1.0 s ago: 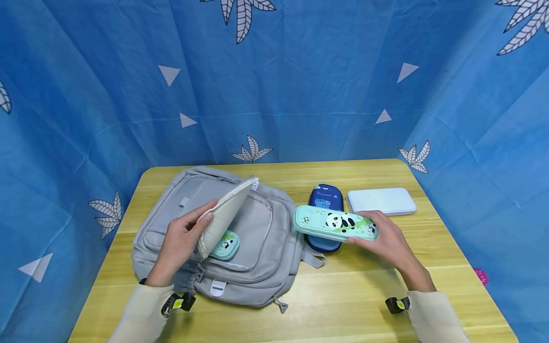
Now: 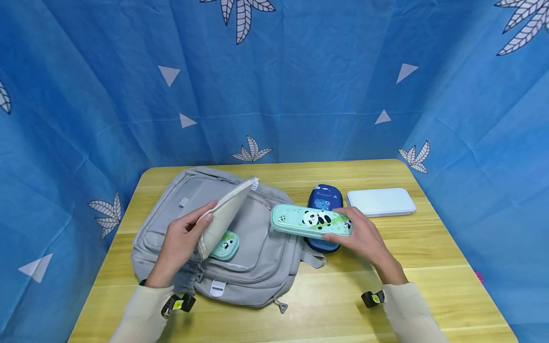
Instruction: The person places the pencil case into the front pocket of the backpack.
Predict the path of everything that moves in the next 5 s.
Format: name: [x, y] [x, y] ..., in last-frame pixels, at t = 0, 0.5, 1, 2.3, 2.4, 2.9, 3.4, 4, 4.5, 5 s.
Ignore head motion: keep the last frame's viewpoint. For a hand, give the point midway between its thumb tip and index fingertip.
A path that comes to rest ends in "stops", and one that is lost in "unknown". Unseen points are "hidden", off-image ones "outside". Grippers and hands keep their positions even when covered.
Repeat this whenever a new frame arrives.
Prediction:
mint green panda pencil case: [311, 222] [299, 223] [292, 223] [270, 225] [269, 225] [262, 223] [255, 222] [251, 222] [256, 224] [256, 224]
right hand: [329, 222] [317, 222] [310, 223] [290, 224] [289, 224] [282, 224] [275, 223] [271, 223] [277, 224] [281, 229]

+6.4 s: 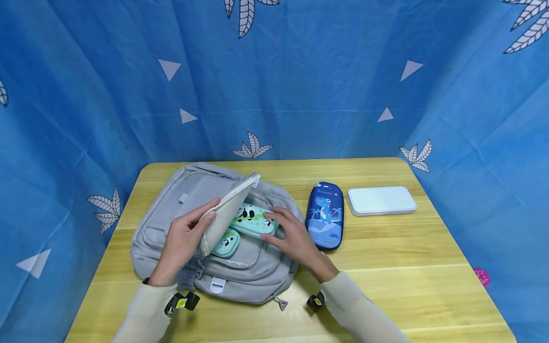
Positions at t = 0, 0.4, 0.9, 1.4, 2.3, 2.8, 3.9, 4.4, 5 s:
left hand: [220, 205] [217, 203] [209, 200] stops
right hand: [264, 224] [260, 224] [258, 223] [257, 220] [259, 217] [265, 219] [254, 216] [250, 214] [246, 213]

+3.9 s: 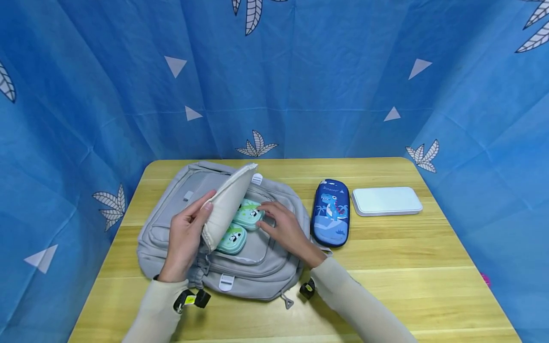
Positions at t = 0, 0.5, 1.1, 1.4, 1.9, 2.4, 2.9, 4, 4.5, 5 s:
right hand: [259, 215] [255, 213] [250, 212] [249, 212] [249, 212] [258, 214] [273, 215] [313, 209] [333, 207] [350, 205]

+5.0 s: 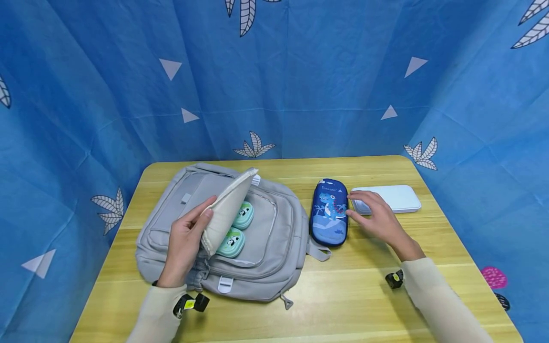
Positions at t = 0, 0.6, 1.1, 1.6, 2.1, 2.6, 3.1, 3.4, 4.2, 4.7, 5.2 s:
right hand: [348, 204] [363, 201] [372, 199] [380, 198] [384, 195] [386, 194] [385, 196] [387, 198] [390, 203] [392, 207] [393, 207]

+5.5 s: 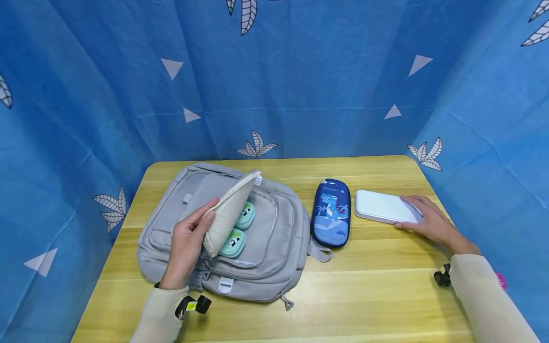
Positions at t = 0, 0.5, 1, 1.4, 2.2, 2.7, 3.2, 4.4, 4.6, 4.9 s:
white pencil case: [389, 208] [390, 209] [391, 208] [388, 206] [368, 204] [354, 204] [340, 206] [306, 209] [299, 209] [289, 212]
right hand: [398, 210] [400, 212] [402, 212] [399, 209] [380, 206] [366, 207] [352, 208] [319, 209] [313, 210] [303, 211]

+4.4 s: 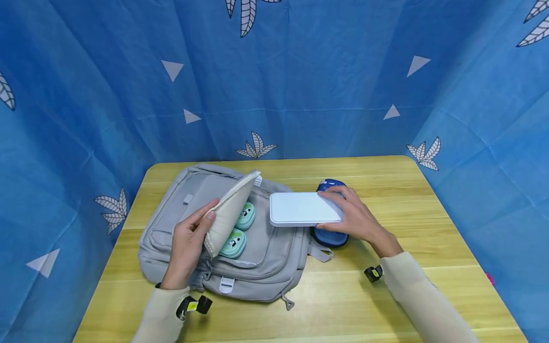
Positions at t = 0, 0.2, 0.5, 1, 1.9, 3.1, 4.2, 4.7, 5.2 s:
white pencil case: [306, 209] [299, 209] [289, 212] [278, 213] [260, 218] [256, 220] [257, 219] [257, 218] [252, 221]
right hand: [319, 209] [313, 210] [303, 211] [292, 212] [276, 218] [271, 223] [287, 219] [287, 217] [282, 222]

